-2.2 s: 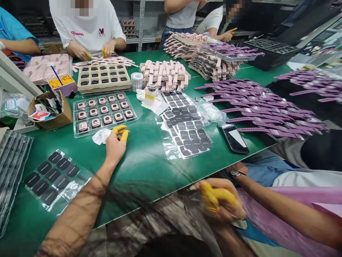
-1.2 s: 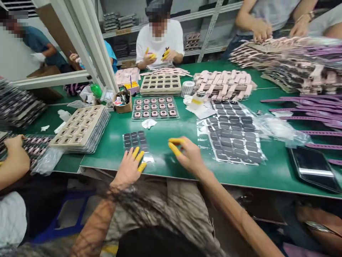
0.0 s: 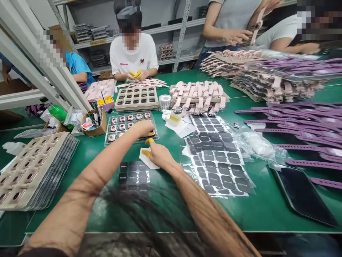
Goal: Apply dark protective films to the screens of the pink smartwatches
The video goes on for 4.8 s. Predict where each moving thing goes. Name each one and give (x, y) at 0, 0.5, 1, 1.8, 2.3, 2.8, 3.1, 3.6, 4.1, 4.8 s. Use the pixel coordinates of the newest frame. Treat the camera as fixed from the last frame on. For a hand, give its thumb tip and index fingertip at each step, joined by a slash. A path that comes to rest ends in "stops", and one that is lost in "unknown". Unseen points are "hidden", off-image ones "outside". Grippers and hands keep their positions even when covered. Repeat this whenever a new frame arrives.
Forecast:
white cleaning wipe: (148, 158) (154, 149) (154, 149) (156, 155) (139, 155) (142, 155) (148, 152) (165, 148) stops
pink smartwatch body: (151, 133) (139, 143) (121, 159) (134, 154) (135, 155) (136, 157) (136, 155) (138, 156) (136, 155) (139, 159)
dark protective film: hidden hidden hidden (143, 187) (143, 187) (143, 187) (143, 187) (144, 186) (141, 174) (137, 158)
right hand: (147, 151)/(147, 147) (137, 154)/(129, 148) (130, 161)/(134, 159) (153, 149)/(157, 152) (138, 156)/(134, 155) (138, 155)/(138, 155) (140, 150)/(143, 152) (142, 187)/(142, 173) unknown

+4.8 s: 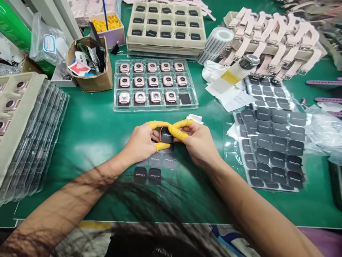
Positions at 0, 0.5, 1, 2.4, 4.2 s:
pink smartwatch body: (166, 136) (166, 135) (166, 134) (187, 98) (187, 98)
pink smartwatch body: (170, 97) (170, 97) (170, 97) hidden (166, 133)
dark protective film: (167, 136) (167, 135) (167, 134) (187, 98) (187, 98)
right hand: (165, 132)/(171, 129) (165, 132)/(171, 130) (166, 132)/(172, 119) (191, 127)/(186, 116) (177, 140)/(177, 118)

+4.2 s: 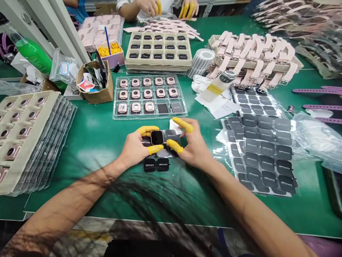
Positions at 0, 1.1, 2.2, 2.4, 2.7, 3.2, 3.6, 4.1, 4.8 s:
pink smartwatch body: (157, 138) (157, 138) (159, 138) (159, 138) (160, 141) (160, 140) (155, 133) (161, 141) (162, 144)
dark protective film: hidden hidden hidden (171, 133) (171, 133) (174, 133) (172, 133) (164, 141) (162, 143)
left hand: (164, 149)/(159, 130) (165, 150)/(159, 133) (166, 151)/(160, 132) (167, 150)/(160, 132) (165, 151)/(161, 134) (165, 150)/(160, 133) (164, 146)/(156, 127) (165, 151)/(163, 133) (165, 152)/(164, 137)
right hand: (166, 144)/(167, 125) (164, 147)/(158, 130) (162, 150)/(155, 134) (173, 135)/(172, 123) (172, 135)/(177, 125) (175, 133)/(179, 124) (174, 130)/(177, 131) (169, 138)/(173, 136) (162, 140)/(167, 138)

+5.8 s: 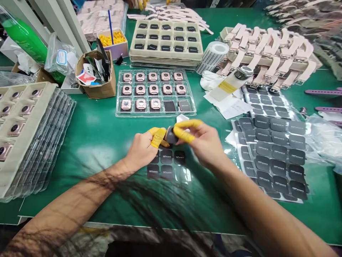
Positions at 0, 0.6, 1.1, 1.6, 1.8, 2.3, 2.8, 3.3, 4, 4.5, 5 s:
white cleaning wipe: (182, 119) (182, 119) (182, 119) (182, 119) (182, 119) (182, 119) (182, 119) (163, 143) (168, 142) (171, 144) (169, 141)
pink smartwatch body: (172, 135) (170, 117) (169, 105) stops
pink smartwatch body: (155, 104) (153, 105) (170, 140) (176, 141) (179, 142) (169, 142) (168, 139) (162, 142) (166, 140) stops
dark protective film: (172, 135) (170, 117) (169, 105) stops
right hand: (172, 128)/(174, 125) (151, 108)/(157, 102) (169, 136)/(170, 130) unknown

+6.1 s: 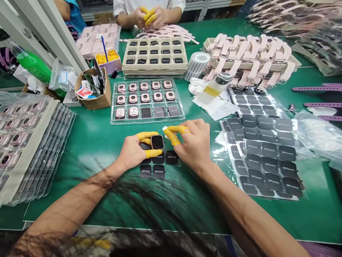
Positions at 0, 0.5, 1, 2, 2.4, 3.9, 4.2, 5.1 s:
white cleaning wipe: (166, 131) (188, 124) stops
pink smartwatch body: (157, 142) (157, 142) (154, 140) (159, 145) (160, 147) (147, 113) stops
pink smartwatch body: (133, 112) (133, 112) (133, 112) (133, 112) (133, 112) (133, 112) (132, 114) (158, 146)
dark protective film: hidden hidden (164, 140) (163, 145) (160, 146) (147, 113) stops
left hand: (162, 154)/(158, 136) (164, 155)/(159, 135) (161, 152)/(154, 132) (163, 157)/(161, 137) (163, 157)/(162, 139) (156, 142)/(158, 139) (156, 144)/(159, 140) (162, 159)/(158, 136)
right hand: (164, 136)/(164, 136) (169, 137)/(166, 130) (165, 138)/(164, 141) (164, 145)/(169, 141) (158, 148)/(164, 142) (142, 109)/(142, 105) (137, 115)/(136, 110) (159, 142)/(158, 142)

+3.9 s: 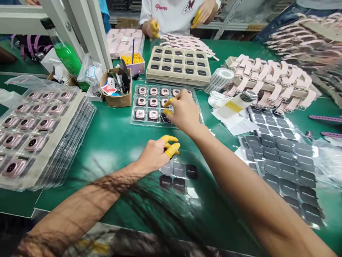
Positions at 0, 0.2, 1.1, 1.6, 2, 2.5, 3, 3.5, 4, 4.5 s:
white cleaning wipe: (212, 133) (212, 133) (212, 133) (212, 133) (211, 133) (211, 140) (184, 152) (187, 148) (184, 146) (181, 147)
pink smartwatch body: (153, 115) (152, 115) (180, 151) stops
left hand: (179, 146)/(179, 144) (178, 148)/(179, 145) (183, 165)/(179, 141) (182, 158)/(177, 141) (183, 158)/(176, 141) (182, 159)/(178, 141) (180, 160)/(177, 142) (183, 161)/(177, 143) stops
right hand: (163, 112)/(163, 108) (156, 117)/(155, 112) (180, 147)/(177, 147) (192, 142)/(187, 144) (208, 138)/(208, 132) (208, 136)/(207, 137) (178, 150)/(175, 147) (181, 147)/(179, 147) (180, 145)/(180, 144) (186, 141)/(185, 141)

